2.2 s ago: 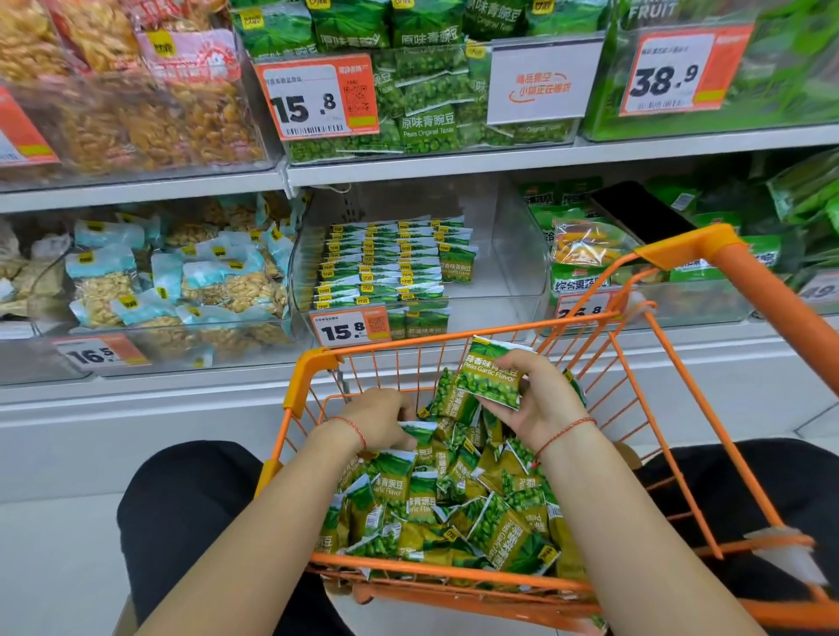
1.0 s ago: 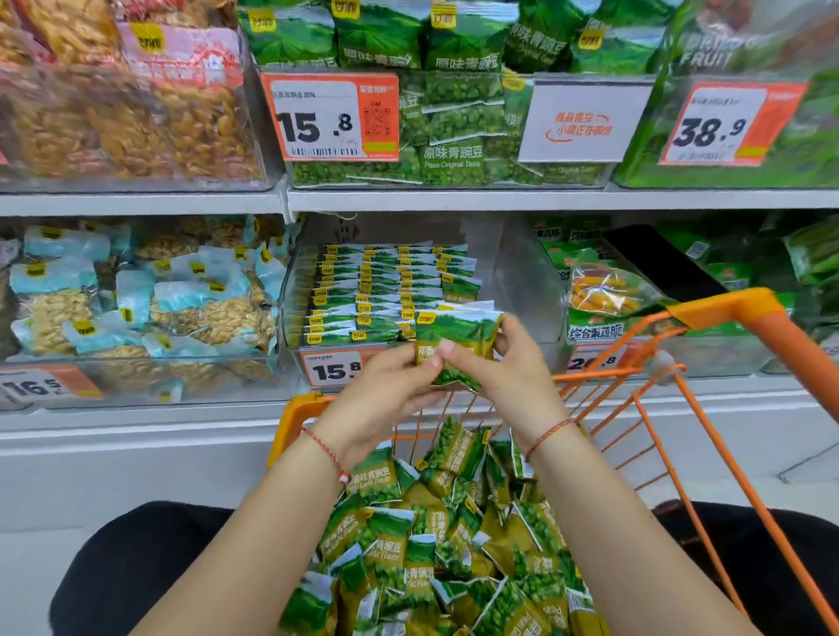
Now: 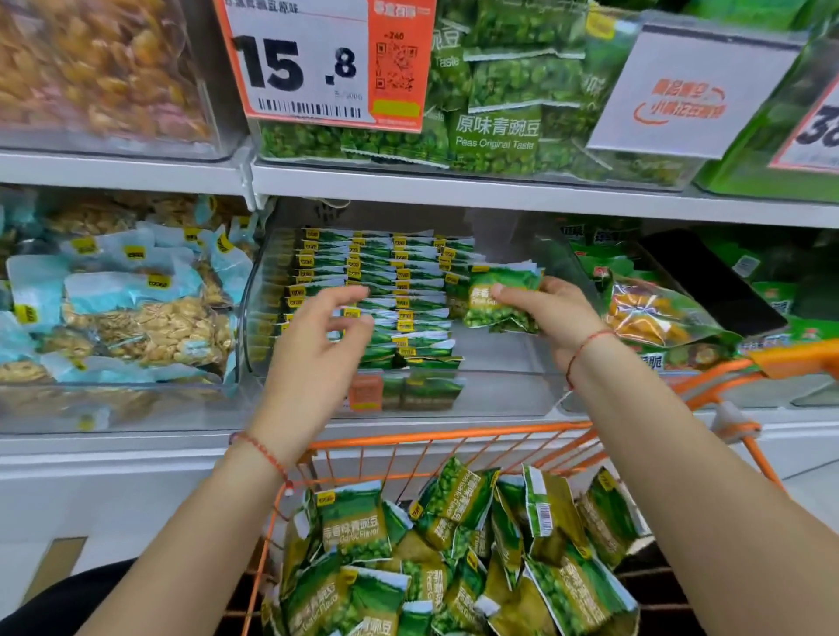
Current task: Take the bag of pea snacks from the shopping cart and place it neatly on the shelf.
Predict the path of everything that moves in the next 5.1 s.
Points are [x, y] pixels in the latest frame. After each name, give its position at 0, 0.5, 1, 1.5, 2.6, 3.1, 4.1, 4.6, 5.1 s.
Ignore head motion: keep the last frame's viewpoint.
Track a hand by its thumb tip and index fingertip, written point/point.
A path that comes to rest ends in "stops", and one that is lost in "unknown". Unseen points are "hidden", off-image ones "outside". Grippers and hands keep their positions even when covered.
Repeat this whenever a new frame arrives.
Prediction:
stack of green pea snack packets: [502, 296] [477, 324] [477, 334] [476, 335] [473, 308] [483, 309] [474, 319] [465, 310] [473, 322]
left hand: [370, 311]/[375, 283] [356, 316]/[373, 301] [357, 318]/[373, 307] [359, 321]/[376, 312] [364, 328]/[381, 321] [367, 331]/[382, 323] [369, 337]/[385, 329] stops
right hand: [491, 279]/[521, 271] [476, 325]/[483, 297] [485, 322]/[487, 314] [462, 349]/[461, 340] [466, 311]/[481, 272] [468, 311]/[482, 286] [471, 326]/[509, 274] [475, 323]/[466, 265] [492, 323]/[497, 272]

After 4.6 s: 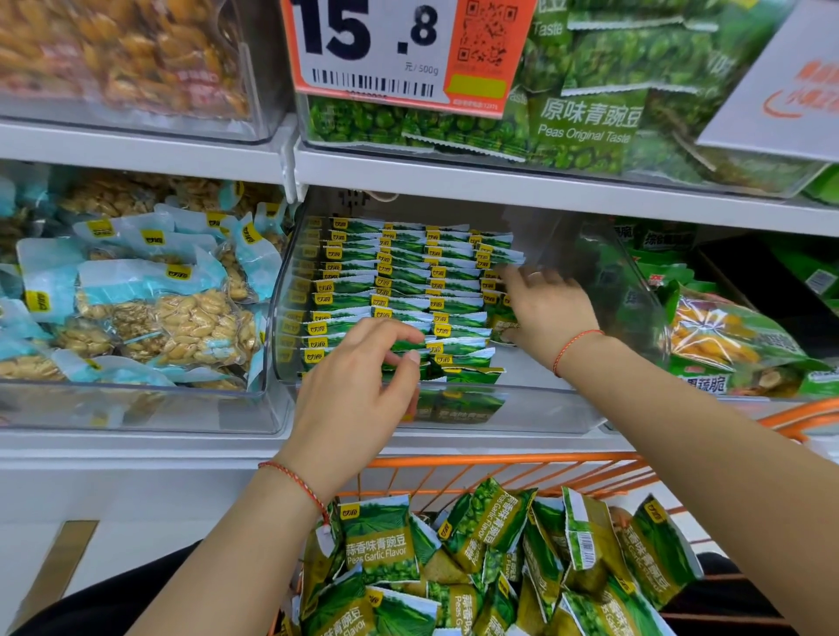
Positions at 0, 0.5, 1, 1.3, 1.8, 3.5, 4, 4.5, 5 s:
stack of green pea snack packets: [503, 315] [511, 327] [510, 334] [511, 330] [509, 321] stops
stack of green pea snack packets: hidden hidden hidden hidden hidden outside [550, 593] [539, 540] [589, 562]
left hand: [412, 349]/[427, 338] [412, 349]/[427, 338] [413, 350]/[427, 340] [413, 354]/[427, 344] [415, 354]/[427, 346] outside outside/[550, 550] [533, 545]/[446, 445] [590, 517]/[570, 496]
right hand: [513, 329]/[506, 265] [531, 330]/[538, 274] [494, 357]/[527, 337] [503, 342]/[526, 349] [493, 363]/[498, 344] outside [576, 595]/[576, 500] [617, 580]/[616, 490] [624, 568]/[632, 568]

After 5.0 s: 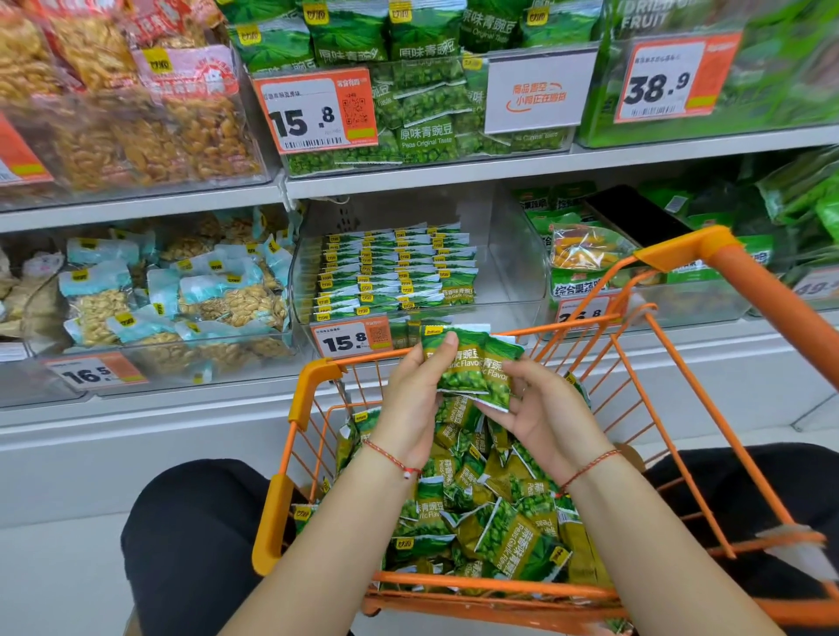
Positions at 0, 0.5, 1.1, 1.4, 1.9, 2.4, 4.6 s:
stack of green pea snack packets: [469, 363] [469, 366] [456, 339] [440, 299] [474, 286] [470, 293] [459, 291]
left hand: [461, 334]/[457, 334] [477, 329]/[451, 334] [438, 299]/[426, 319] [405, 269]/[442, 283] [391, 305]/[370, 288] [391, 312]/[372, 289] [363, 508]/[363, 476]
right hand: [491, 365]/[490, 359] [495, 352]/[493, 348] [445, 340]/[448, 325] [430, 302]/[448, 286] [471, 304]/[482, 278] [477, 308]/[488, 292] [367, 447]/[371, 438]

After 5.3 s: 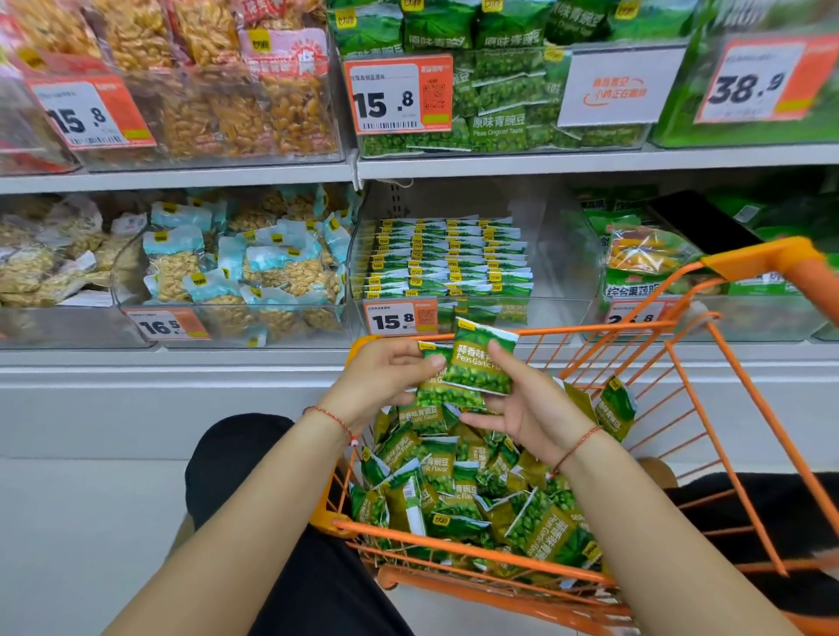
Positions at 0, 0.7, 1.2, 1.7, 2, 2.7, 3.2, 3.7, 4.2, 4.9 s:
stack of green pea snack packets: [469, 365] [500, 368] [478, 358] [498, 362] [502, 359] [477, 351] [493, 352] [485, 346] [492, 333] [536, 240]
left hand: [446, 355]/[435, 359] [408, 488]/[418, 465] [437, 375]/[445, 357] [472, 384]/[489, 370] [495, 347]/[487, 326] [488, 332]/[449, 320] [508, 333]/[477, 326] [477, 317]/[453, 317] [476, 303]/[453, 298] [465, 264]/[446, 263]
right hand: [478, 341]/[466, 346] [496, 356]/[494, 353] [500, 339]/[491, 340] [509, 327]/[481, 334] [503, 328]/[481, 335] [505, 367]/[509, 352] [526, 329]/[505, 330] [495, 334]/[509, 319] [481, 326]/[509, 312] [523, 254]/[532, 218]

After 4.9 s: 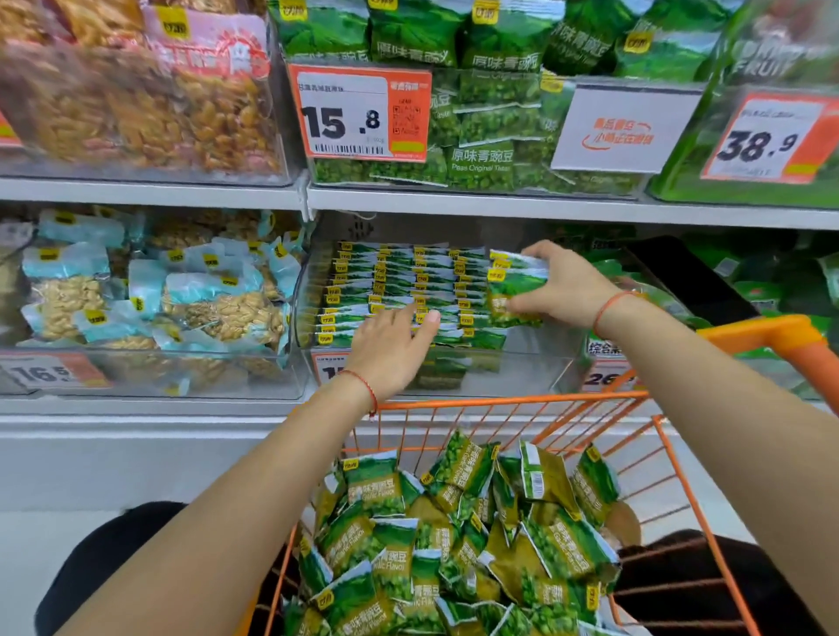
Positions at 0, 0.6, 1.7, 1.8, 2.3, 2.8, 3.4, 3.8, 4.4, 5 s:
stack of green pea snack packets: [516, 288] [503, 343] [493, 348] [496, 342] [497, 333] [484, 326] [519, 303] [537, 327] [534, 364] [533, 375]
left hand: [436, 313]/[413, 304] [442, 329]/[421, 312] [441, 333]/[420, 316] [441, 333]/[420, 317] [440, 332]/[419, 315] [441, 332]/[421, 314] [443, 330]/[433, 319] [515, 339]/[477, 369] [509, 341]/[481, 354] [446, 330]/[449, 317]
right hand: [501, 304]/[513, 263] [497, 349]/[485, 321] [487, 353]/[504, 345] [490, 348]/[501, 334] [489, 332]/[491, 298] [476, 322]/[482, 295] [507, 306]/[504, 285] [539, 316]/[527, 303] [511, 333]/[532, 345] [493, 312]/[512, 359]

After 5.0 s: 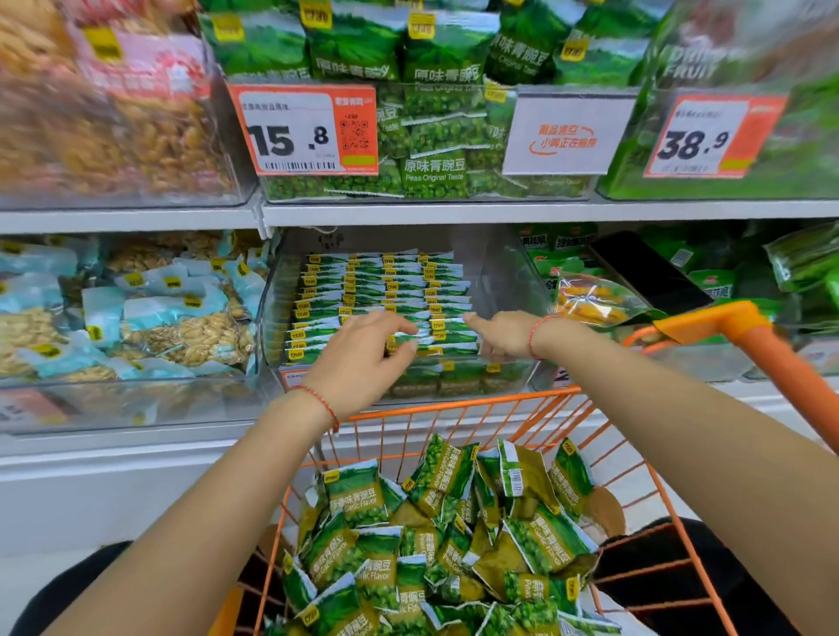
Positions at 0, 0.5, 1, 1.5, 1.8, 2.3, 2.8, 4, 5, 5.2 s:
stack of green pea snack packets: hidden hidden hidden [537, 617] [508, 519] [507, 503] [486, 510] [621, 490] [530, 502] [524, 495]
left hand: [414, 338]/[418, 325] [400, 384]/[406, 382] outside/[435, 550] outside/[529, 614] [505, 498]/[501, 501] [499, 483]/[488, 439] [478, 463]/[470, 460] outside/[561, 611] [542, 565]/[522, 538] [530, 489]/[490, 429]
right hand: [461, 316]/[484, 361] [463, 323]/[491, 338] [492, 552]/[525, 551] [530, 538]/[543, 517] [594, 477]/[553, 478] [534, 496]/[526, 475] [507, 508]/[501, 500] [620, 484]/[623, 482] [543, 506]/[541, 466] [533, 507]/[565, 463]

